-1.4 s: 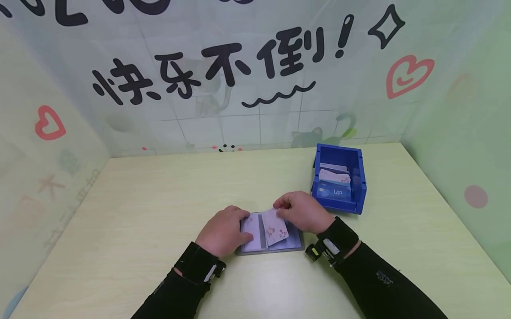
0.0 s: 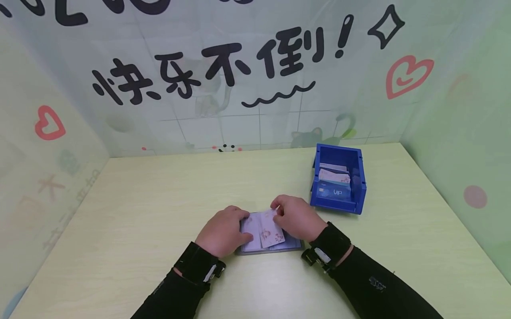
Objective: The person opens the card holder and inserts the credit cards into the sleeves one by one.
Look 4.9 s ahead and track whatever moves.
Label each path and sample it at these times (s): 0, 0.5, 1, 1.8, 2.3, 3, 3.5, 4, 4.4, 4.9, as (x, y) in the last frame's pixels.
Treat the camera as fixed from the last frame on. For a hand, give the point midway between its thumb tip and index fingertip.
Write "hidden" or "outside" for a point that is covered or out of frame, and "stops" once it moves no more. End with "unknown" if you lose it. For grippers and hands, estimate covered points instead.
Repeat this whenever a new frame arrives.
gray card holder: (270, 234) (269, 235) (269, 237) (266, 242) (265, 243) (257, 232) (262, 231) stops
pink floral card: (271, 229) (266, 229) (258, 231) (254, 237) (253, 241) (243, 229) hidden hidden hidden hidden
left hand: (249, 223) (249, 223) (249, 224) (248, 224) (248, 226) (236, 206) (248, 204) (261, 216) (257, 223) (258, 224)
right hand: (268, 212) (266, 215) (262, 218) (254, 221) (258, 224) (271, 222) (274, 223) (273, 223) (272, 219) (264, 223)

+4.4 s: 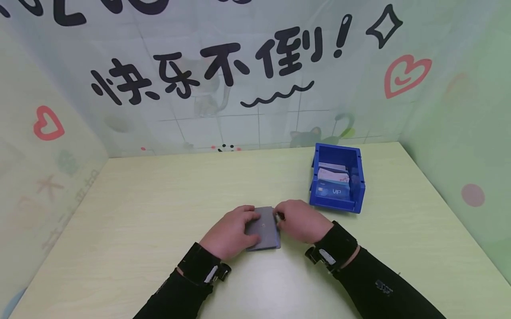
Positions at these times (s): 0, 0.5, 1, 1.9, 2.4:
right hand: (272, 219) (263, 223) (262, 227) stops

